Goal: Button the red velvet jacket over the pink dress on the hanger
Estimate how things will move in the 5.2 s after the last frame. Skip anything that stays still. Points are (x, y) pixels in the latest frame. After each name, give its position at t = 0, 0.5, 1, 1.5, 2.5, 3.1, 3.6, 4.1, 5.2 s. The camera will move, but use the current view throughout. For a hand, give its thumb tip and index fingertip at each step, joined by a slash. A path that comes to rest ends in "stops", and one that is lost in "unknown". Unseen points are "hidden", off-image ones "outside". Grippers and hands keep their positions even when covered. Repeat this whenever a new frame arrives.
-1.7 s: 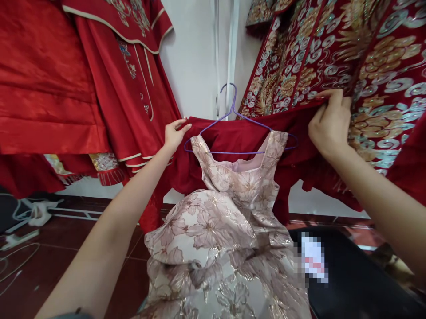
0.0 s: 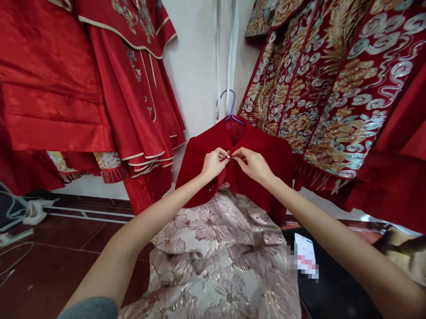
left hand: (229, 160)/(229, 158) (232, 160)/(232, 158) (233, 159)/(233, 158) (233, 158)/(234, 159) (229, 152)/(229, 153) (233, 177)/(236, 173) (211, 173)/(208, 168) (206, 173)/(210, 167) (212, 172)/(211, 167)
right hand: (237, 159)/(233, 157) (236, 157)/(231, 155) (235, 157)/(236, 153) (238, 158)/(239, 149) (239, 179)/(238, 166) (239, 189)/(242, 182) (227, 186)/(230, 179) (215, 169)/(215, 168) (218, 170)/(215, 168)

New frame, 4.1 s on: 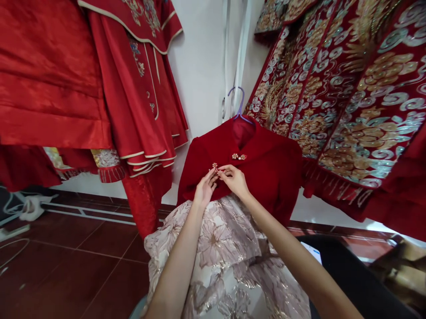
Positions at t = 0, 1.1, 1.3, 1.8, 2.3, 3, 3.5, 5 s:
right hand: (220, 172)/(220, 170) (223, 173)/(219, 170) (223, 172)/(219, 169) (222, 171)/(218, 168) (222, 173)/(218, 170) (221, 174)/(217, 170) (219, 170)/(217, 168) (231, 172)/(229, 170)

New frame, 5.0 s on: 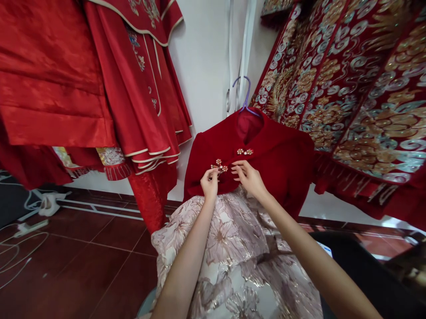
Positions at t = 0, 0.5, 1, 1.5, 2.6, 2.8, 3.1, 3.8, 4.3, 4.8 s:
left hand: (217, 169)/(218, 169) (207, 183)/(207, 182) (220, 197)/(223, 189) (220, 196)/(221, 189) (238, 194)/(240, 190) (233, 192)/(236, 189) (238, 196)/(240, 190) (223, 195)/(220, 190) (224, 196)/(225, 193) (225, 193)/(226, 192)
right hand: (237, 168)/(234, 166) (243, 205)/(244, 198) (256, 187)/(256, 187) (236, 207)/(236, 200) (254, 196)/(254, 192) (246, 197)/(248, 190) (244, 201)/(244, 191) (241, 200)/(237, 198) (236, 201)/(237, 199) (238, 199)/(232, 190)

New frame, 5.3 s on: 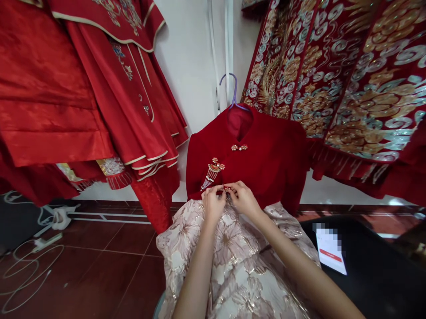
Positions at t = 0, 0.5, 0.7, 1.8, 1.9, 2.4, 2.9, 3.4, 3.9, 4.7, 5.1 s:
left hand: (224, 192)/(224, 187) (224, 191)/(224, 187) (223, 190)/(224, 186) (224, 191)/(225, 187) (223, 191)/(223, 185) (227, 190)/(227, 188) (227, 190)/(227, 189) (221, 164)/(224, 164) (216, 162)/(218, 163) (234, 154)/(234, 154) (243, 153)/(243, 151)
right hand: (231, 190)/(224, 186) (229, 189)/(224, 185) (228, 188)/(224, 183) (228, 188)/(226, 184) (237, 188)/(235, 184) (285, 177)/(281, 174) (282, 180)/(278, 176) (293, 177)/(288, 172) (290, 180)/(285, 176) (288, 182)/(283, 178) (288, 184)/(283, 179)

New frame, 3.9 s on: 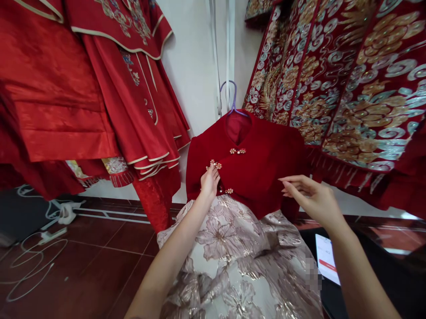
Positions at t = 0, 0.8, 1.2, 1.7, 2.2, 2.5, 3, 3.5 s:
red velvet jacket: (243, 164) (243, 165) (245, 166) (242, 161) (240, 163) (241, 165) (240, 138) (237, 139)
left hand: (215, 165)/(216, 166) (232, 158)/(233, 158) (241, 157)/(241, 155) (240, 150)/(239, 150) (241, 148)/(240, 148) (233, 156)/(234, 156) (201, 153)/(204, 149) (196, 149)/(198, 135)
right hand: (285, 186)/(281, 181) (283, 188)/(279, 183) (283, 189)/(279, 184) (252, 184)/(247, 181) (244, 154)/(240, 150) (219, 141)/(234, 137) (261, 142)/(282, 132) (272, 123)/(282, 139)

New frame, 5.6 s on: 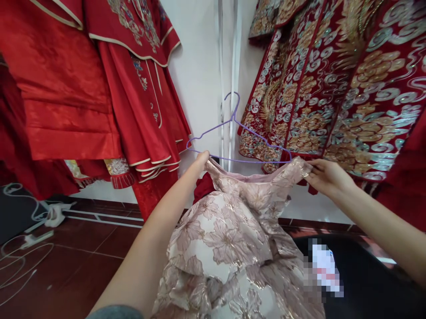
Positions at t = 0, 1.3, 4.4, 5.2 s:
red velvet jacket: (204, 187) (199, 186) (229, 167) (238, 163)
pink floral dress: (236, 246) (232, 241) (236, 235) (236, 235)
left hand: (210, 154)/(212, 155) (188, 153)/(187, 151) (204, 155)/(203, 155) (196, 156)/(193, 156)

